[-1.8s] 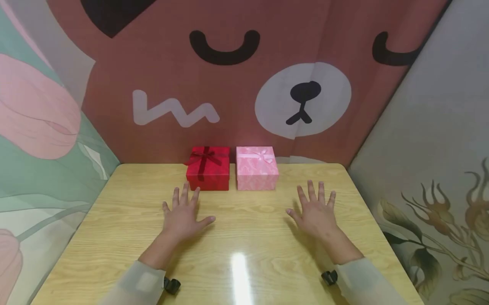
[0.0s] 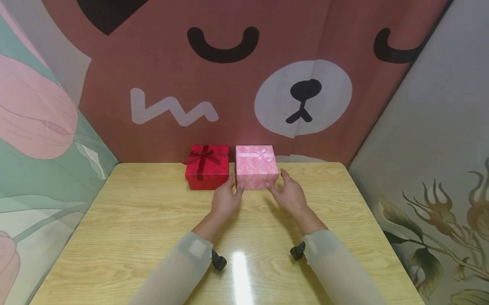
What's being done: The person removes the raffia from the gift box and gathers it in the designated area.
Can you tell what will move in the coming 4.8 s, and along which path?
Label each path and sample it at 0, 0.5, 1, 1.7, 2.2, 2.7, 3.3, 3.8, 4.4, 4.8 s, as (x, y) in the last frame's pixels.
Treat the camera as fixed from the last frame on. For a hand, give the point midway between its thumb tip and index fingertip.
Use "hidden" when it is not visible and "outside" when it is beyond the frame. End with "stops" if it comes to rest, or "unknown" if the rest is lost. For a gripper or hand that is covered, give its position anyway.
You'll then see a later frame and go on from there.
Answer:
pink gift box lid with bow: (257, 160) (257, 160) (257, 160) (257, 164) (257, 169) (255, 175) (254, 182) (253, 190) (248, 196) (244, 197)
pink gift box base: (257, 182) (257, 182) (256, 182) (257, 186) (256, 192) (252, 199) (249, 206) (246, 214) (239, 219) (233, 219)
left hand: (239, 180) (241, 175) (240, 173) (240, 176) (239, 182) (237, 190) (234, 198) (233, 207) (228, 215) (224, 217)
right hand: (277, 176) (276, 173) (275, 173) (276, 177) (276, 182) (275, 190) (275, 200) (275, 208) (272, 217) (267, 218)

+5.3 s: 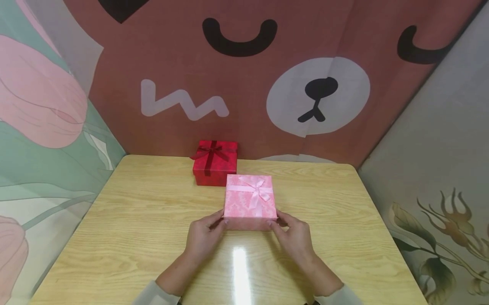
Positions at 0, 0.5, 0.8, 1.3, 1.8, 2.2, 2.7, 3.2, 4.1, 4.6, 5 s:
pink gift box lid with bow: (250, 197) (249, 194) (249, 191) (247, 185) (243, 181) (239, 184) (227, 182) (215, 185) (196, 196) (182, 198) (176, 199)
pink gift box base: (249, 225) (250, 202) stops
left hand: (228, 216) (227, 214) (227, 211) (224, 205) (218, 200) (213, 197) (202, 194) (187, 189) (166, 196) (156, 207) (151, 210)
right hand: (273, 217) (273, 215) (274, 212) (273, 205) (271, 201) (265, 198) (257, 198) (245, 199) (223, 210) (207, 213) (201, 211)

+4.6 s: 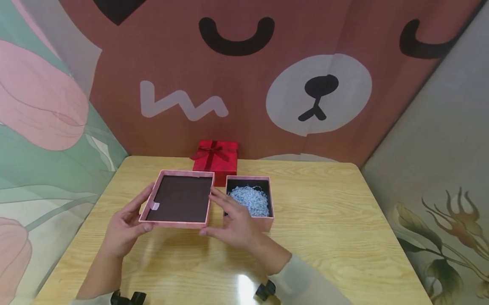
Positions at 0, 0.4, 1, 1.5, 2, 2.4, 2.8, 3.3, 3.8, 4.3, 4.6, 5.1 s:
pink gift box lid with bow: (180, 199) (174, 200) (166, 199) (162, 197) (163, 194) (164, 194) (166, 191) (169, 185) (170, 182) stops
left hand: (154, 208) (150, 211) (142, 211) (140, 206) (143, 201) (146, 200) (149, 197) (152, 190) (156, 187) (157, 186) (156, 187) (148, 189)
right hand: (205, 214) (199, 212) (193, 209) (185, 206) (184, 202) (184, 200) (185, 197) (187, 190) (188, 191) (189, 193) stops

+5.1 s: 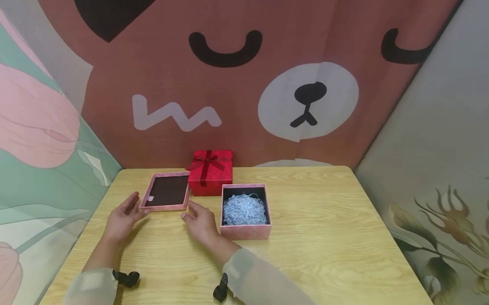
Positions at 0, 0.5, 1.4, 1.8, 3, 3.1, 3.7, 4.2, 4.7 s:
bunch of light blue raffia: (244, 210) (244, 210) (244, 210) (244, 210) (235, 207) (234, 207) (231, 206) (230, 210) (231, 211)
left hand: (144, 201) (145, 200) (183, 200) (216, 206) (228, 211) stops
right hand: (186, 207) (180, 213) (220, 200) (239, 199) (235, 201) (234, 202) (229, 208) (226, 212) (227, 215)

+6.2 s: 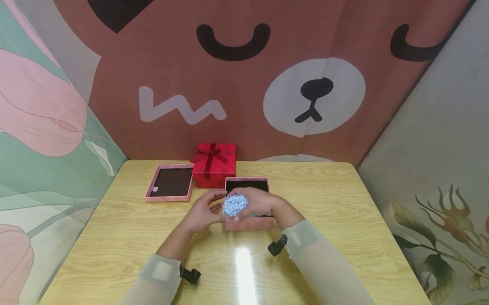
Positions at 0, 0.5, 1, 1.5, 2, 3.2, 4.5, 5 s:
bunch of light blue raffia: (236, 205) (239, 202) (247, 198) (257, 192) (275, 186) (315, 195) (319, 201) (317, 202)
right hand: (231, 210) (234, 203) (240, 194) (251, 185) (270, 177) (313, 184) (320, 188) (321, 186)

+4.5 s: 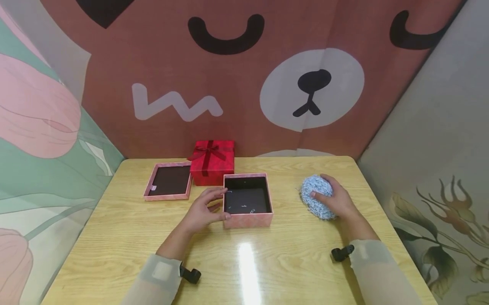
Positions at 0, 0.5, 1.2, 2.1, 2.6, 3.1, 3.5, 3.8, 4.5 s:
pink gift box base: (248, 201) (248, 201) (248, 201) (247, 200) (248, 200) (253, 201) (258, 200) (262, 196) (265, 187)
left hand: (231, 202) (230, 202) (231, 202) (230, 202) (230, 202) (236, 202) (242, 201) (246, 197) (250, 185)
right hand: (320, 183) (320, 181) (305, 177) (269, 198) (268, 201) (273, 202) (278, 200) (281, 196) (284, 185)

